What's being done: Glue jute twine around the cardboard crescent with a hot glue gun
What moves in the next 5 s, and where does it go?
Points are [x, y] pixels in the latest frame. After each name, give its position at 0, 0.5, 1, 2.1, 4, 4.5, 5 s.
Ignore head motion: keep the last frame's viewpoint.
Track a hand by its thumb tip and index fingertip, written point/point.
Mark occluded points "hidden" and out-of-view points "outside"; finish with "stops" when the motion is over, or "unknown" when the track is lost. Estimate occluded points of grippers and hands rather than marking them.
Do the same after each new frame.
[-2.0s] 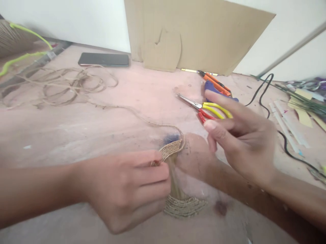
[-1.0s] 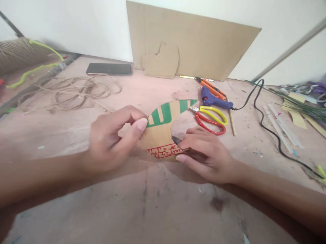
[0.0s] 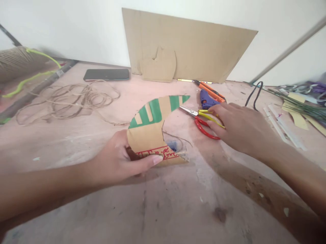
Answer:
twine-covered cardboard crescent: [148, 132] [127, 107] [129, 104] [116, 107] [144, 123] [146, 128] [148, 131]
red and yellow scissors: [203, 119] [199, 122] [209, 119] [214, 134] hidden hidden hidden
loose jute twine strand: [89, 107] [85, 107] [81, 107] [78, 104] [90, 104] stops
left hand: [163, 156]/[153, 163] [158, 135]/[146, 149] [157, 132]/[140, 147] [149, 124]/[136, 141] [164, 138]/[165, 142] [166, 139]/[162, 146] [162, 142]/[160, 148]
right hand: [206, 119]/[206, 120] [206, 124]/[206, 113] [211, 128]/[210, 115] [211, 151]/[209, 130] unknown

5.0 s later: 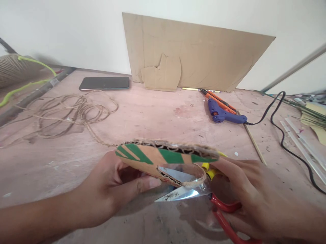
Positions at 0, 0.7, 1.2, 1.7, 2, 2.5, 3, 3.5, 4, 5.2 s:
twine-covered cardboard crescent: [150, 158] [149, 156] [168, 210] [175, 221] [182, 224] [180, 217] [175, 212] stops
red and yellow scissors: hidden [212, 186] [232, 138] [223, 136] [174, 123] [158, 115] stops
blue hot glue gun: [223, 115] [223, 115] [223, 115] [223, 115] [223, 115] [220, 112] [222, 115] [264, 165] hidden [245, 146]
left hand: [169, 182]/[166, 187] [167, 180]/[171, 181] [162, 189]/[186, 185] outside outside outside [170, 168]/[173, 163] [185, 230]/[170, 215] [165, 180]/[155, 172] [148, 192]/[154, 192]

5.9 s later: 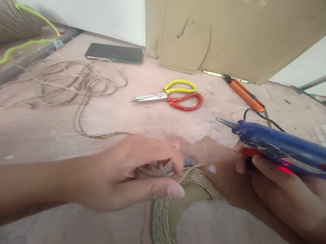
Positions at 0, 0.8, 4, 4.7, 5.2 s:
twine-covered cardboard crescent: [172, 201] [172, 201] [185, 163] stops
blue hot glue gun: [280, 147] [281, 148] [258, 209] [254, 208] [254, 207]
loose jute twine strand: [84, 98] [86, 96] [87, 104] stops
left hand: [179, 186]/[171, 188] [163, 162]/[151, 182] [180, 187]/[175, 171] [182, 191]/[176, 171] [183, 189]/[175, 171]
right hand: [243, 154]/[248, 148] [239, 151]/[251, 151] [240, 213]/[236, 194] [232, 217]/[233, 197] [227, 210]/[235, 196]

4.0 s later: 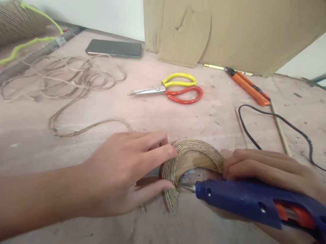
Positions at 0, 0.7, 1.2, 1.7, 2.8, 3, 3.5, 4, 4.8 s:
blue hot glue gun: [255, 202] [250, 202] [250, 200] [248, 197] [247, 172] [255, 164] [270, 168] [250, 188] [247, 185]
right hand: [234, 205]/[233, 187] [226, 209]/[229, 190] [222, 202]/[231, 189] [222, 197]/[232, 186] [224, 170]/[231, 171] [235, 163]/[245, 169] [235, 166]/[259, 168] [228, 185]/[224, 170] [228, 173]/[231, 172]

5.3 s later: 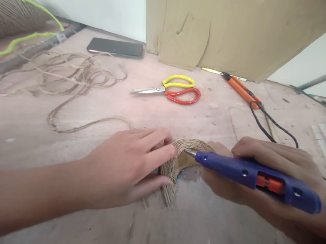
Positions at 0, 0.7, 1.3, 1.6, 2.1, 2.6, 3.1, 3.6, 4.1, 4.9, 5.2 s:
twine-covered cardboard crescent: [179, 157] [182, 158] [180, 167] [183, 169] [183, 169] [182, 168] [181, 170] stops
blue hot glue gun: [258, 189] [281, 201] [253, 124] [236, 115] [240, 119] stops
left hand: [173, 174]/[169, 162] [171, 174]/[171, 158] [146, 185]/[165, 177] [143, 187]/[126, 198] [187, 201]/[169, 207] [176, 188]/[170, 198] [177, 183]/[170, 195] [176, 176]/[166, 188] [176, 177]/[166, 189] [173, 177]/[168, 190] [170, 175]/[169, 190]

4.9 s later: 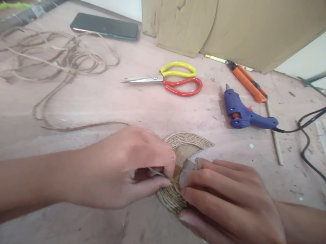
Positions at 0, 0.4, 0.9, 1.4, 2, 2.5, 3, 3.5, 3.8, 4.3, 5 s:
twine-covered cardboard crescent: [177, 168] [177, 169] [175, 166] [172, 167] [173, 166] [172, 167] [170, 182] [169, 183] [169, 183] [169, 189] [168, 193]
left hand: [169, 175]/[163, 189] [166, 173]/[163, 190] [165, 164]/[156, 174] [165, 167]/[160, 180] [166, 166]/[157, 179] [166, 164]/[159, 176] [160, 175]/[156, 193] [162, 174]/[157, 187] [163, 176]/[157, 188] [162, 177]/[163, 194] [163, 179]/[160, 194]
right hand: [181, 205]/[189, 207] [180, 206]/[182, 202] [188, 196]/[186, 189] [205, 191]/[192, 192] [207, 189]/[194, 194] [210, 190]/[192, 193] [199, 201]/[190, 201] [192, 204]/[188, 205] [192, 202]/[186, 205] [196, 203]/[189, 207] [194, 216]/[186, 211]

